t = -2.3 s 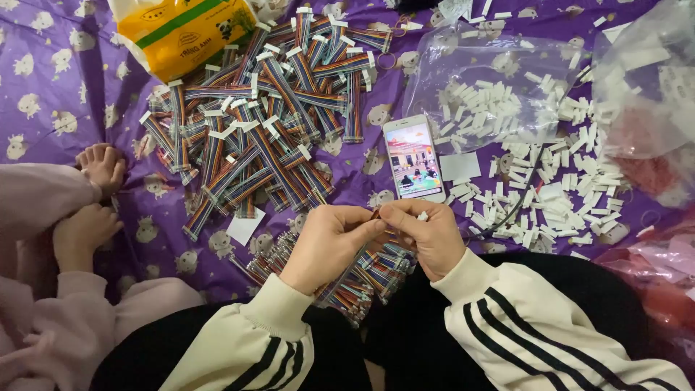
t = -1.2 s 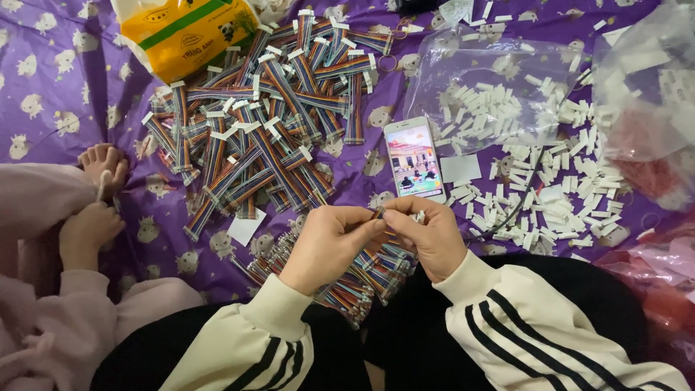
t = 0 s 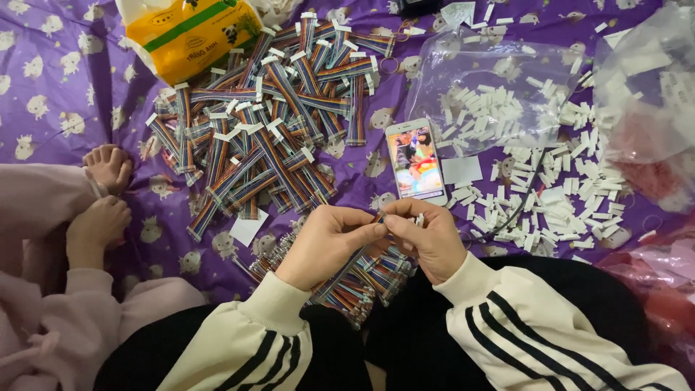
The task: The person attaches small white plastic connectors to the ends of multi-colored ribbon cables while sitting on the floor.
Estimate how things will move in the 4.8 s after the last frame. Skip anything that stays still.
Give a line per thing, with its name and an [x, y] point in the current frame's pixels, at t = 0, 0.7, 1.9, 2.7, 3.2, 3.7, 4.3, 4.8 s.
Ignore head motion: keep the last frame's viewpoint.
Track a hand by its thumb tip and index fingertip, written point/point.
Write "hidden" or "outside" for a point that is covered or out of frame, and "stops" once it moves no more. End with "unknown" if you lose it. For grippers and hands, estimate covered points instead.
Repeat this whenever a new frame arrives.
multi-colored ribbon cable: [352, 258] [355, 257] [365, 228] [363, 269] [356, 263] [373, 231] [369, 208] [344, 200]
left hand: [382, 228]/[387, 234] [381, 230]/[386, 231] [379, 225]/[385, 219] [393, 229]/[397, 244] [387, 226]/[391, 234] [389, 224]/[390, 228] [372, 212]/[379, 217] [353, 198]/[362, 211]
right hand: [387, 218]/[384, 215] [389, 213]/[386, 215] [393, 209]/[389, 210] [388, 205]/[379, 217] [395, 200]/[396, 227] [392, 195]/[403, 234] [408, 185]/[383, 201] [472, 182]/[438, 165]

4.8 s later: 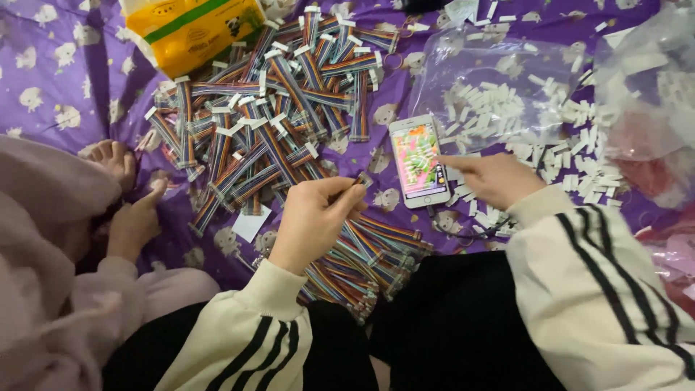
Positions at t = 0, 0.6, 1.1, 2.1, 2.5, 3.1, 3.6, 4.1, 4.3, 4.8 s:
multi-colored ribbon cable: [350, 190] [349, 195] [350, 198] [355, 199] [354, 202] [355, 204] [358, 206] [361, 204] [359, 224] [379, 225]
small white plastic connector: hidden hidden hidden hidden hidden hidden hidden hidden [429, 175] [380, 215]
handful of white plastic connectors: hidden hidden hidden hidden hidden hidden hidden [479, 170] [433, 197] [404, 240]
left hand: [358, 188]/[367, 201] [357, 196]/[363, 197] [358, 198]/[362, 196] [363, 199]/[365, 199] [362, 201]/[369, 205] [362, 203]/[369, 207] [363, 206]/[370, 209] [369, 206]/[376, 210] [377, 218]/[382, 227] [381, 230]/[385, 233]
right hand: [472, 175]/[439, 159] [464, 169]/[442, 144] [463, 164]/[443, 139] [456, 172]/[435, 155] [456, 173]/[436, 155] [458, 174]/[437, 154] [457, 175]/[440, 157] [465, 128]/[442, 131] [440, 171]/[418, 163] [381, 224]/[382, 232]

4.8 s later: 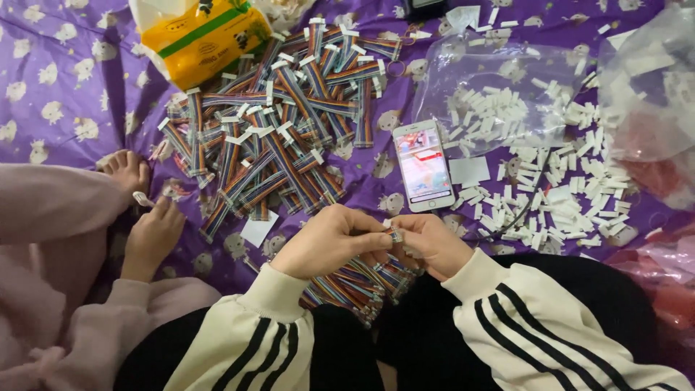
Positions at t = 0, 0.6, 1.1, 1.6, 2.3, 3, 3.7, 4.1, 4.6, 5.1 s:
multi-colored ribbon cable: [387, 235] [395, 244] [396, 253] [396, 257] [396, 259] stops
left hand: [388, 241]/[393, 243] [393, 253]/[397, 252] [394, 259]/[397, 258] [393, 262]/[398, 265] [393, 265]/[396, 270] [392, 267]/[397, 270] stops
right hand: [389, 233]/[390, 241] [478, 174]/[468, 165] [469, 189]/[452, 170] [469, 190]/[450, 163] [465, 191]/[449, 165] [465, 191]/[450, 167] stops

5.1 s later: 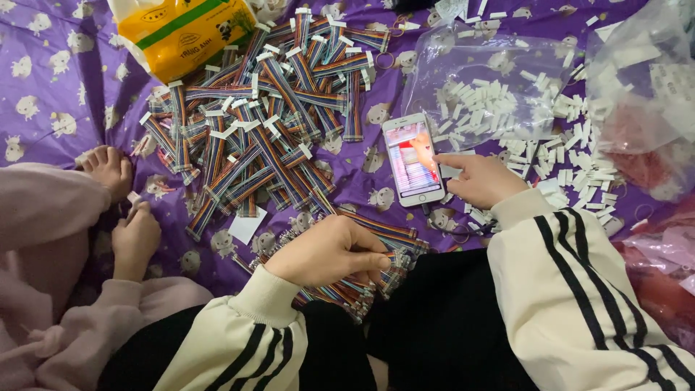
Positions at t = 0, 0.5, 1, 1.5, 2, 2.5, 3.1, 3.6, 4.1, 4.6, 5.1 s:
right hand: [460, 186]/[443, 163] [461, 187]/[443, 162] [460, 187]/[443, 164] [459, 189]/[441, 167] [460, 188]/[442, 163] [461, 189]/[443, 166] [462, 189]/[442, 167] [462, 189]/[441, 164] [461, 191]/[439, 163] [457, 194]/[434, 166] [457, 200]/[428, 173]

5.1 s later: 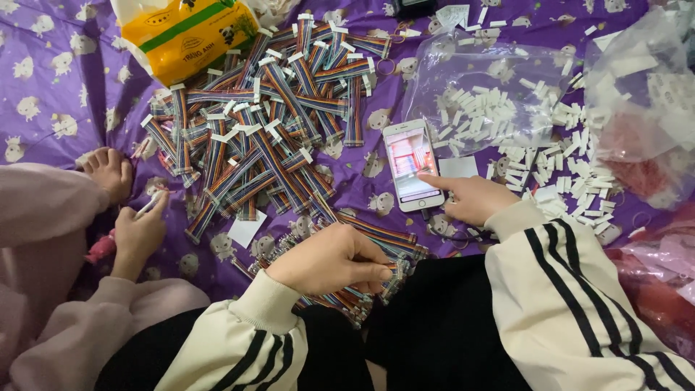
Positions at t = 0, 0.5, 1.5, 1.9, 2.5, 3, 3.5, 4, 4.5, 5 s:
multi-colored ribbon cable: [391, 266] [391, 267] [394, 258] [388, 248] [385, 247] [384, 243] [349, 257] [341, 263] stops
left hand: [387, 276]/[391, 278] [387, 274]/[393, 276] [387, 261]/[394, 264] [384, 251]/[391, 254] [384, 254]/[387, 260] [381, 247]/[384, 251] [376, 248]/[377, 255] stops
right hand: [455, 206]/[427, 178] [458, 188]/[440, 151] [394, 235]/[388, 234] [383, 252]/[376, 250] [393, 249]/[385, 244] [392, 239]/[385, 235] [399, 235]/[389, 228] [397, 237]/[382, 227] stops

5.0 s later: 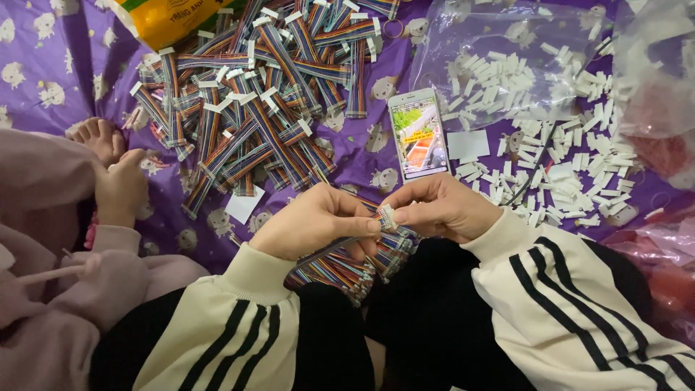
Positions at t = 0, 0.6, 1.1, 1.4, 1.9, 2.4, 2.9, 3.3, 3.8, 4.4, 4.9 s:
multi-colored ribbon cable: [341, 242] [372, 217] [372, 212] [366, 231] [368, 222] [376, 210] stops
small white plastic connector: [389, 216] [386, 213] [380, 208] [377, 225] [376, 214] [388, 207] stops
handful of white plastic connectors: hidden hidden hidden hidden [404, 202] [415, 197] [415, 201] [414, 201] [417, 200] stops
left hand: [377, 230]/[378, 238] [378, 227]/[376, 233] [379, 219]/[374, 228] [370, 237]/[367, 243] [367, 228]/[370, 240] [370, 216]/[366, 229] [367, 214]/[361, 229] [364, 217]/[356, 226] [363, 211]/[360, 221] [366, 211]/[360, 218] [368, 212]/[360, 218]
right hand: [400, 219]/[385, 209] [395, 217]/[388, 209] [383, 215]/[381, 207] [385, 230]/[379, 228] [383, 220]/[377, 211] [393, 212]/[388, 207] [389, 214]/[386, 210] [390, 216]/[384, 215] [390, 215]/[387, 211] stops

